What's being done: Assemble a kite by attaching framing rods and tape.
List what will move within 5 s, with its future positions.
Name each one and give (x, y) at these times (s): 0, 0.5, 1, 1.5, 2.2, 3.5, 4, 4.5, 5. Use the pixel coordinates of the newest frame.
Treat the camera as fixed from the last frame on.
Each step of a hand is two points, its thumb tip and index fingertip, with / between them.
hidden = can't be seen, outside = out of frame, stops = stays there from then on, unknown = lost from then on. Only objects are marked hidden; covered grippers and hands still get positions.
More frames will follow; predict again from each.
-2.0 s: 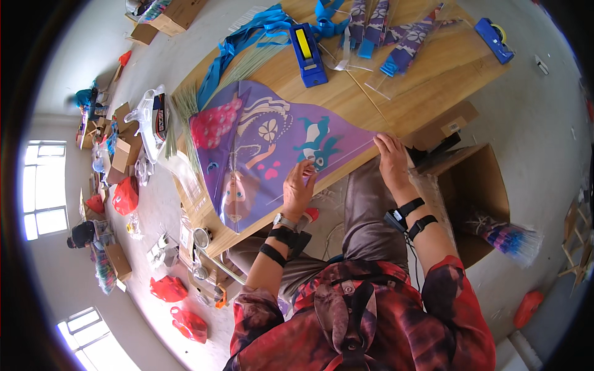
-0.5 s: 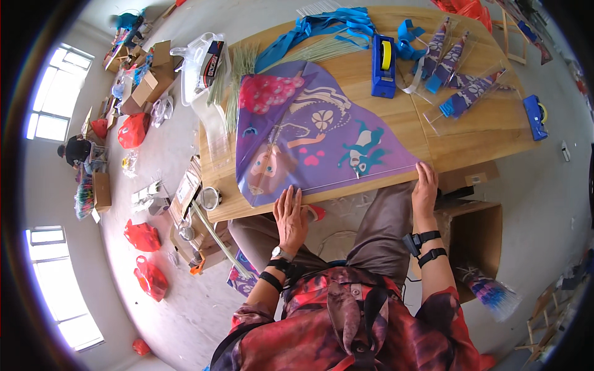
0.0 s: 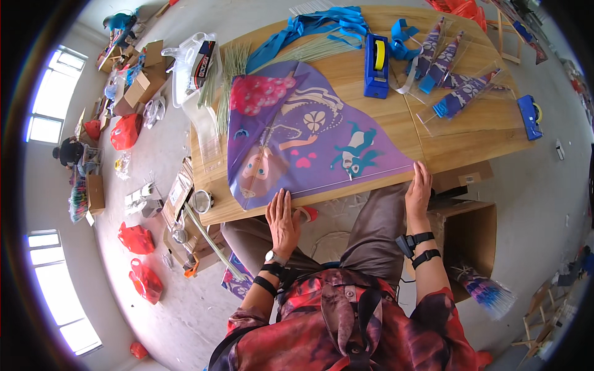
long clear tape strip: hidden hidden hidden hidden (376, 163) (368, 159) (342, 192) (347, 191) (347, 184)
left hand: (297, 212)/(288, 193) (298, 211)/(288, 191) (364, 123)/(361, 118) (366, 87)/(374, 91) (365, 84)/(370, 90) (323, 93)/(321, 94) (265, 182)/(263, 180) (270, 198)/(269, 197) (278, 196)/(277, 196)
right hand: (416, 179)/(417, 162) (419, 174)/(419, 159) (391, 84)/(393, 83) (384, 78)/(381, 82) (375, 237)/(373, 238) (406, 220)/(408, 219) (413, 197)/(414, 193) (418, 183)/(418, 183) (416, 165)/(416, 165)

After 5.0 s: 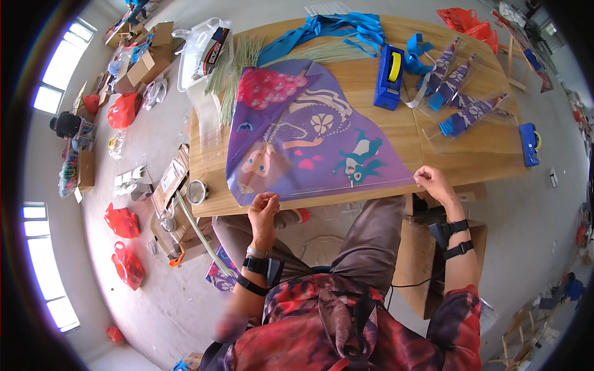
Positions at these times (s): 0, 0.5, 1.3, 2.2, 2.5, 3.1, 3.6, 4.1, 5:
right hand: (416, 178)/(416, 179) (416, 178)/(419, 167) stops

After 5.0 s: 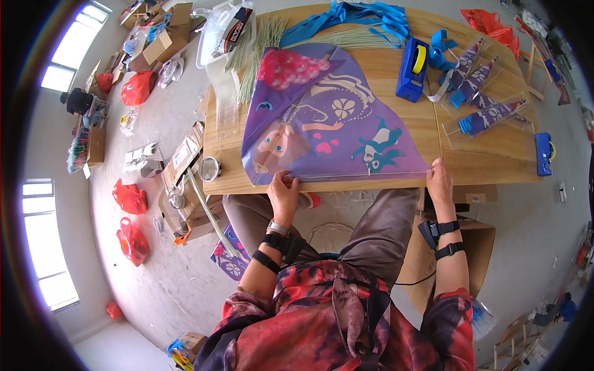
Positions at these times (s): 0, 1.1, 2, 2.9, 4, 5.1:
left hand: (296, 179)/(288, 173) (296, 179)/(287, 171) (342, 205)/(338, 175) (340, 205)/(338, 176) (297, 204)/(305, 181) (337, 203)/(344, 173)
right hand: (430, 171)/(434, 165) (431, 169)/(435, 164) (431, 168)/(435, 163) (430, 171)/(438, 166) (434, 188)/(431, 175) (423, 124)/(424, 118)

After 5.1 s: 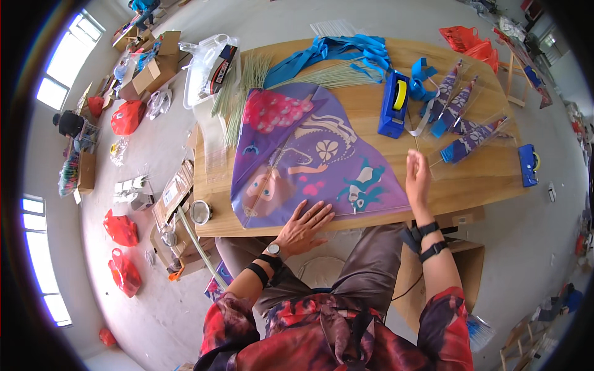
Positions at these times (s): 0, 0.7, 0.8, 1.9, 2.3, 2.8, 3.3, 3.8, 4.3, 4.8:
short clear tape piece: hidden (403, 123) (403, 123) (366, 208) (362, 209) stops
left hand: (327, 240)/(333, 212) (331, 241)/(336, 212) (331, 241)/(336, 212) (351, 246)/(361, 223) (352, 244)/(360, 221) unknown
right hand: (408, 160)/(409, 154) (407, 118)/(408, 123) (408, 119)/(408, 123) (369, 207)/(369, 209) (366, 209)/(365, 211) (366, 208)/(366, 212) (366, 208)/(367, 211) (368, 210)/(370, 207) (361, 205)/(367, 205) (364, 204)/(370, 199)

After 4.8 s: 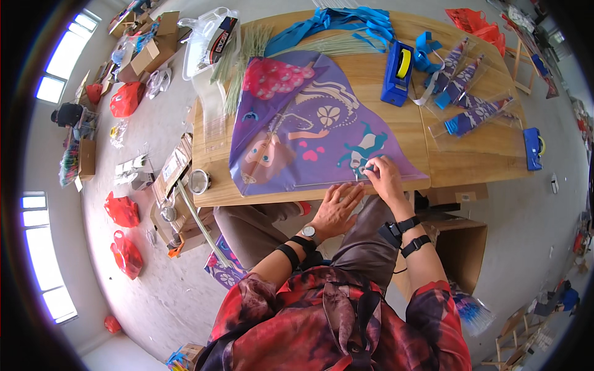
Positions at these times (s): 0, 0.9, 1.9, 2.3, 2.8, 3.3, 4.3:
short clear tape piece: hidden hidden (403, 90) (401, 93) (381, 118) (359, 174) (354, 178)
right hand: (364, 172)/(369, 167) (376, 167)/(377, 163) (407, 86)/(408, 90) (408, 88)/(406, 93) (381, 113)/(381, 117) (366, 170)/(358, 176) (359, 176)/(351, 182)

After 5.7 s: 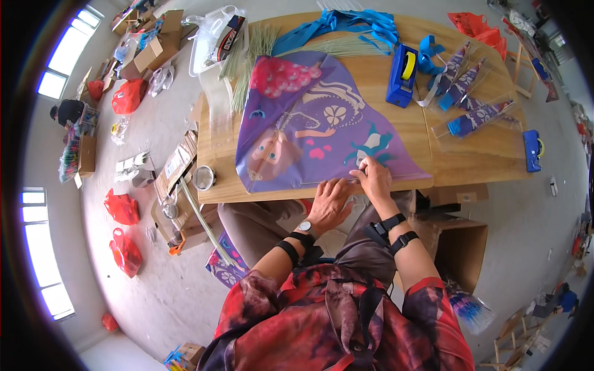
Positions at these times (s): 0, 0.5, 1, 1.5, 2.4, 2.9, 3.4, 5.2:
purple princess kite sail: (316, 131) (317, 135) (340, 159) (366, 99) (350, 118) (344, 119) (322, 134) (342, 123)
thin white framing rod: (357, 180) (352, 197) hidden hidden hidden hidden hidden hidden
left hand: (351, 204)/(355, 183) (269, 157)/(271, 139) (281, 175)/(288, 165) (211, 123)/(211, 123) (262, 122)/(264, 108) (318, 159)/(314, 136) (318, 151)/(314, 131) (319, 102)/(315, 101)
right hand: (352, 173)/(364, 168) (361, 192)/(365, 184) (409, 213)/(402, 207) (513, 146)/(511, 141) (438, 63)/(436, 63) (412, 84)/(411, 85) (359, 136)/(361, 137) (347, 162)/(347, 140)

